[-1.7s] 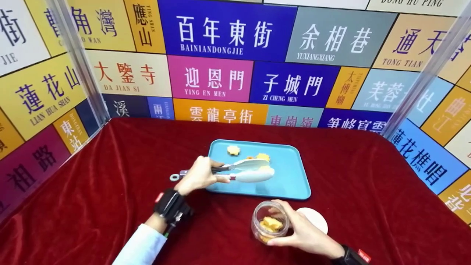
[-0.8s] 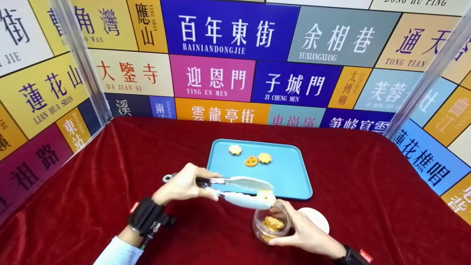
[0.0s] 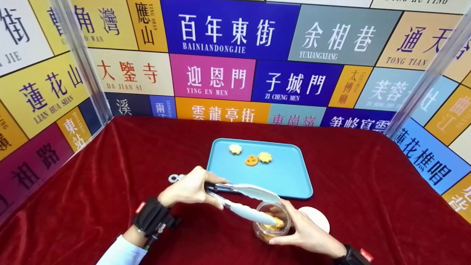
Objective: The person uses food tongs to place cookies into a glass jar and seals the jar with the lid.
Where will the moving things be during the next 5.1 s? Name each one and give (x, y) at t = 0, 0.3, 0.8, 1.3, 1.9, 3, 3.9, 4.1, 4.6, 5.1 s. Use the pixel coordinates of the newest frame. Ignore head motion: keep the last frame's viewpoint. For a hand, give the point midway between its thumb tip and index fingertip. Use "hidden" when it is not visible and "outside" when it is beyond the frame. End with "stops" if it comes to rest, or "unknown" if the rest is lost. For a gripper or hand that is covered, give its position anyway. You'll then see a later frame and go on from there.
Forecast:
metal tongs with pale blue tips: (228, 196) (228, 195) (210, 168) (205, 162) (211, 161) (207, 161) (213, 174) (212, 175) (222, 187) (225, 197)
pale flower-shaped cookie: (235, 149) (235, 149) (235, 149) (235, 149) (240, 151) (241, 151) (256, 168) (258, 171) (271, 194) (274, 212)
left hand: (231, 191) (231, 191) (219, 167) (213, 164) (218, 162) (214, 161) (221, 171) (221, 172) (228, 185) (230, 195)

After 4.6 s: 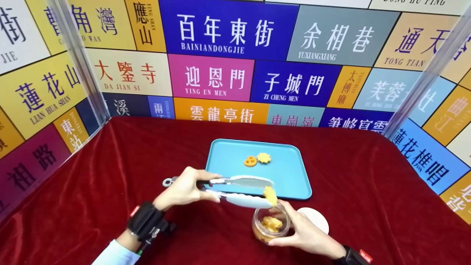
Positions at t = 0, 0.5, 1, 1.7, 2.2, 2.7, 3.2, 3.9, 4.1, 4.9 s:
metal tongs with pale blue tips: (221, 188) (224, 198) (223, 198) (220, 188) (218, 178) (214, 171) (219, 170) (224, 169) (224, 169) (216, 166)
pale flower-shaped cookie: (270, 195) (273, 213) (272, 223) stops
left hand: (227, 186) (229, 196) (228, 195) (229, 186) (226, 176) (222, 173) (225, 174) (230, 172) (230, 171) (224, 166)

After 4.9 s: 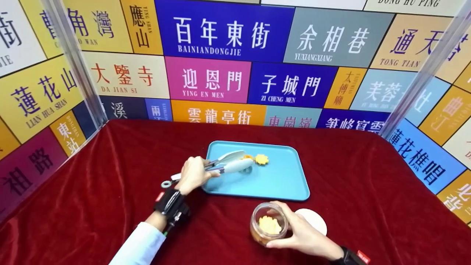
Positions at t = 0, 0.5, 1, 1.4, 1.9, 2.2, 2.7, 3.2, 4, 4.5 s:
metal tongs with pale blue tips: (213, 168) (209, 172) (207, 176) (209, 180) (212, 188) (219, 193) (221, 192) (222, 171) (232, 168) (233, 168)
orange pretzel-shaped cookie: (247, 158) (250, 162) (252, 173) (257, 181) (262, 199) (272, 221) stops
left hand: (221, 168) (217, 169) (214, 173) (215, 177) (218, 186) (225, 191) (229, 188) (229, 174) (239, 171) (238, 169)

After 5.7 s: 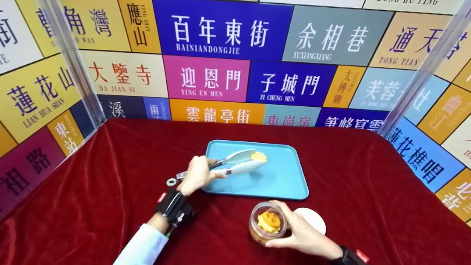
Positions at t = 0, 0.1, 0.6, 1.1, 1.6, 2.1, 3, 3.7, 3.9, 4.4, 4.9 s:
metal tongs with pale blue tips: (221, 168) (219, 169) (218, 174) (216, 179) (218, 188) (221, 195) (201, 176) (152, 183) (150, 186) (148, 191) (148, 191)
yellow flower-shaped cookie: (258, 157) (259, 158) (263, 169) (264, 182) (266, 199) (270, 214) stops
left hand: (229, 167) (228, 168) (225, 172) (219, 176) (220, 184) (224, 190) (209, 175) (162, 185) (163, 191) (173, 179) (257, 207)

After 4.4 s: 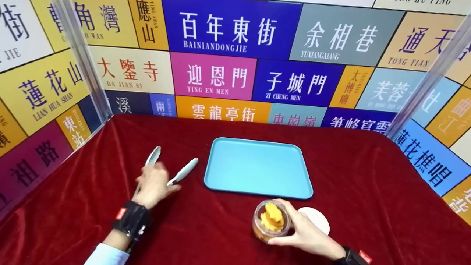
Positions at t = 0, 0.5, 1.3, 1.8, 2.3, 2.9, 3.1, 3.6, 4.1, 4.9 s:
round white jar lid: (313, 222) (313, 222) (309, 223) (303, 209) (273, 215) stops
left hand: (178, 175) (261, 205) (277, 220) stops
right hand: (274, 218) (278, 217) (308, 221) (300, 205) (270, 214) stops

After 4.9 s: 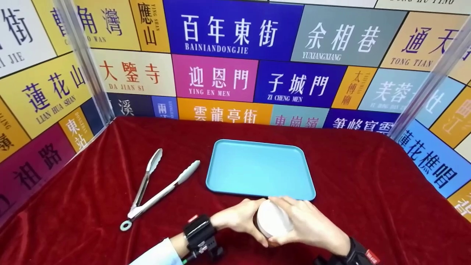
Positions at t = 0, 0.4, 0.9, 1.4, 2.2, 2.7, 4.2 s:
round white jar lid: (274, 218) (274, 218) (274, 218) (275, 219) (275, 219) (275, 218) (272, 209)
left hand: (276, 223) (277, 224) (276, 223) (278, 222) (276, 223) (276, 223) (273, 212)

